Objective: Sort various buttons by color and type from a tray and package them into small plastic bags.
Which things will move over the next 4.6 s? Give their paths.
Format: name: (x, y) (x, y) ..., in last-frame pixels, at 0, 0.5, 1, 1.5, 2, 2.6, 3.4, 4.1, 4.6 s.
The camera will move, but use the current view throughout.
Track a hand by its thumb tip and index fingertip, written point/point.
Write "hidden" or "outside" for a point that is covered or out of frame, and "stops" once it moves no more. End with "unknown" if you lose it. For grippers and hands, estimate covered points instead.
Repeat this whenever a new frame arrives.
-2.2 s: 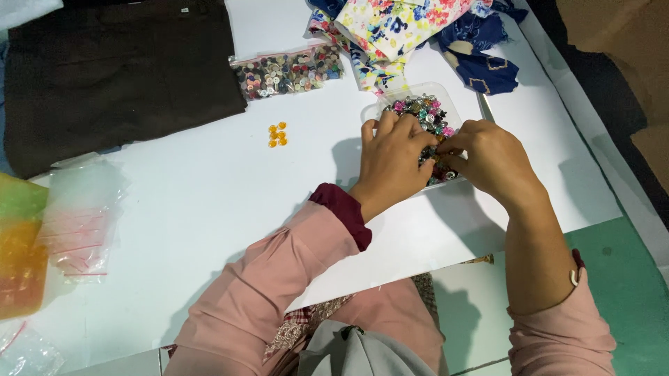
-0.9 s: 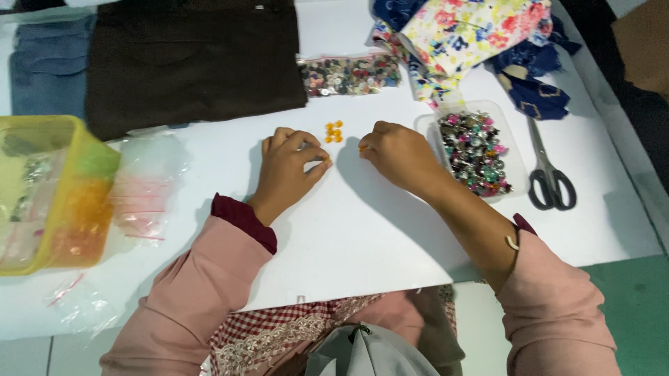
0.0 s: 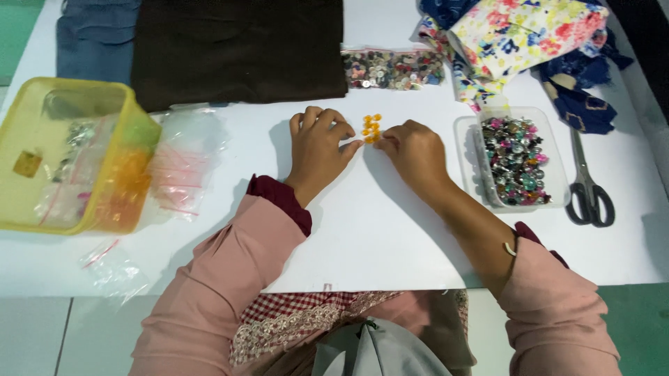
small clear zip bag: hidden hidden hidden (209, 159) (280, 112) (332, 95) (331, 119) (327, 115) (326, 115)
orange button: (377, 139) (340, 145) stops
left hand: (357, 140)/(350, 138) (228, 167)/(217, 118) (202, 172)/(184, 118) (204, 166)/(193, 133) (267, 134)/(239, 99) (327, 97)/(331, 92) (355, 134)/(330, 127) (352, 120)/(330, 98) (347, 118)/(327, 95)
right hand: (381, 142)/(388, 136) (292, 154)/(289, 146) (219, 157)/(215, 155) (219, 148)/(214, 147) (300, 101)/(295, 93) (354, 76)/(344, 57) (341, 118)/(334, 110) (343, 93)/(345, 96) (367, 116)/(359, 113)

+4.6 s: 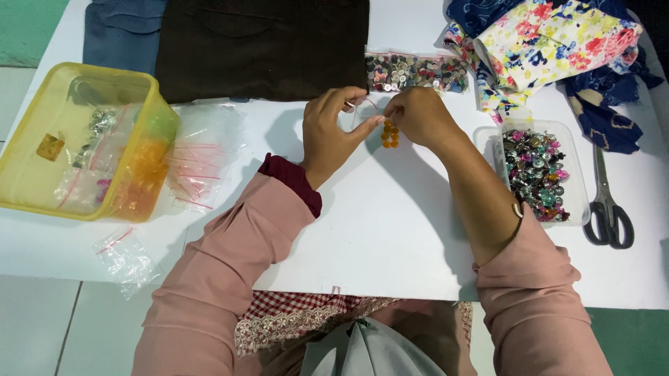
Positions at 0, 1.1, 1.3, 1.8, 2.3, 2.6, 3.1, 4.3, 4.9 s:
orange button: (395, 122) (367, 88) hidden hidden hidden hidden hidden hidden hidden
orange button: (388, 123) (388, 123) (388, 123) (388, 123) (381, 97) (377, 81) hidden hidden hidden
right hand: (396, 116)/(388, 114) (363, 92)/(368, 81) (374, 91)/(375, 76) (397, 127)/(389, 121) (391, 129)/(390, 120) (375, 84)/(384, 77) (386, 95)/(387, 85) (400, 145)/(395, 138) (379, 92)/(376, 94)

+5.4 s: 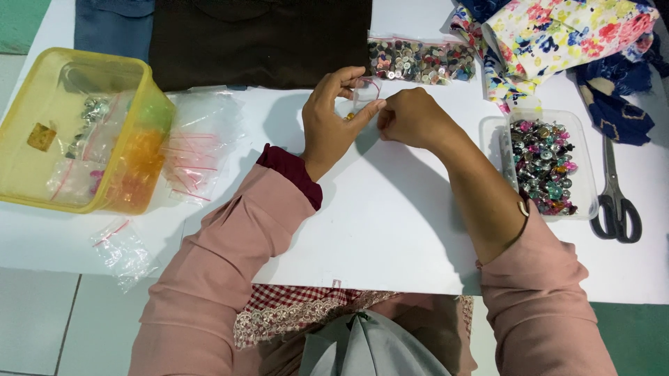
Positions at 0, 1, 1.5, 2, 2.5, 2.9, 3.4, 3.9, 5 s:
small clear zip bag: (363, 96) (359, 100) (372, 103) (325, 96) (177, 119) (128, 133) (148, 143) hidden (152, 166)
left hand: (382, 102)/(362, 73) (380, 104)/(363, 71) (357, 86)/(361, 85) (303, 80)/(307, 74) (176, 149)/(94, 113) (92, 144)/(79, 125) (135, 164)/(154, 157) (122, 164)/(147, 136) (358, 105)/(375, 100)
right hand: (389, 133)/(383, 132) (366, 100)/(372, 109) (372, 79)/(371, 54) (326, 115)/(326, 108) (204, 122)/(198, 90) (149, 115)/(115, 95) (190, 136)/(190, 135) (137, 180)/(148, 182) (292, 187)/(311, 203)

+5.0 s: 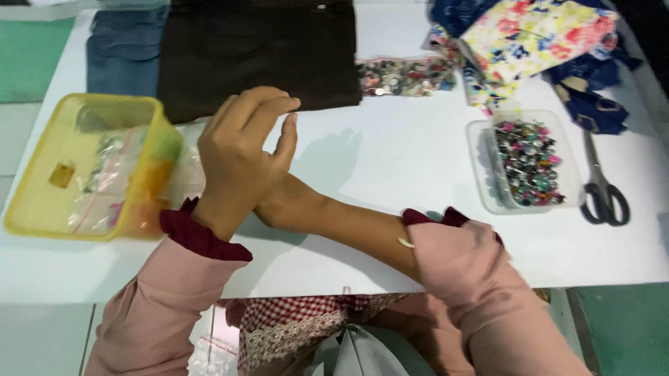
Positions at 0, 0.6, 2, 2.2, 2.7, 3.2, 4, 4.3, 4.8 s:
round silver button: hidden hidden hidden hidden hidden (406, 112) (378, 106) (382, 106) (388, 105)
left hand: (284, 109)/(296, 103) (474, 156)/(481, 146) (506, 129)/(515, 127) (506, 129)/(516, 126) (511, 119)/(523, 111) (382, 108)/(388, 102) (364, 109)/(369, 95) (390, 108)/(403, 95) (480, 135)/(488, 130)
right hand: (250, 190)/(267, 202) (543, 139)/(531, 126) (528, 140)/(523, 125) (518, 141)/(518, 126) (523, 140)/(530, 128) (409, 116)/(405, 110) (383, 108)/(380, 101) (416, 110)/(409, 99) (528, 122)/(523, 115)

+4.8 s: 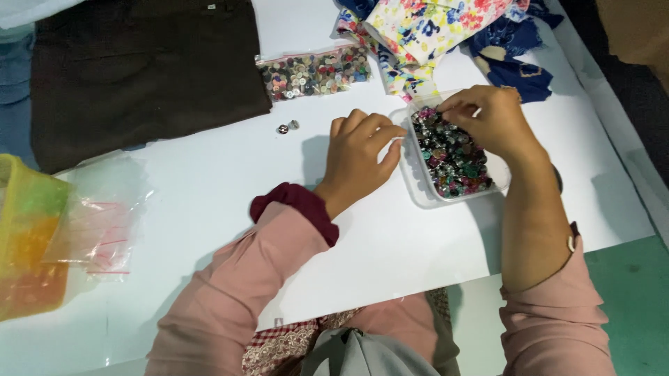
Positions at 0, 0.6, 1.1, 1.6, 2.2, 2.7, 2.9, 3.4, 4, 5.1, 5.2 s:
round silver button: hidden hidden hidden hidden hidden hidden hidden hidden (435, 132) (293, 124) (287, 125)
round silver button: hidden hidden hidden hidden hidden hidden hidden hidden (447, 131) (330, 122) (314, 122)
left hand: (397, 141)/(403, 136) (422, 138)/(425, 134) (422, 145)/(427, 137) (429, 139)/(426, 136) (427, 122)/(427, 127) (425, 132)/(429, 115) (420, 147)/(425, 131) (434, 139)/(435, 127) (430, 126)/(433, 122) (294, 132)/(295, 116) (286, 132)/(287, 118)
right hand: (449, 116)/(443, 110) (444, 139)/(442, 122) (453, 126)/(442, 116) (448, 115)/(441, 106) (443, 125)/(439, 118) (438, 149)/(436, 134) (441, 138)/(441, 125) (443, 136)/(437, 121) (455, 136)/(454, 128) (331, 124)/(332, 118) (322, 124)/(322, 119)

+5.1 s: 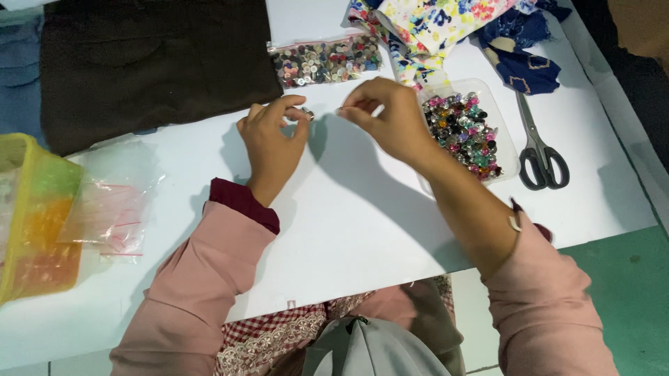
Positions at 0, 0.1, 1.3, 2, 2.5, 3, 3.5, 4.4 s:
round silver button: (302, 112) (295, 114) hidden (296, 128) stops
round silver button: (340, 111) (322, 112) hidden (308, 123) stops
left hand: (303, 121)/(304, 104) (295, 121)/(296, 106) (294, 116)/(298, 106) (461, 141)/(466, 133) (453, 146)/(458, 138) (459, 144)/(459, 139) (459, 139)/(460, 132) (464, 133)/(461, 130)
right hand: (341, 113)/(341, 107) (331, 113)/(331, 108) (354, 98)/(350, 82) (477, 152)/(470, 137) (473, 153)/(473, 137) (465, 145)/(469, 135) (462, 140)/(466, 127) (473, 122)/(474, 109)

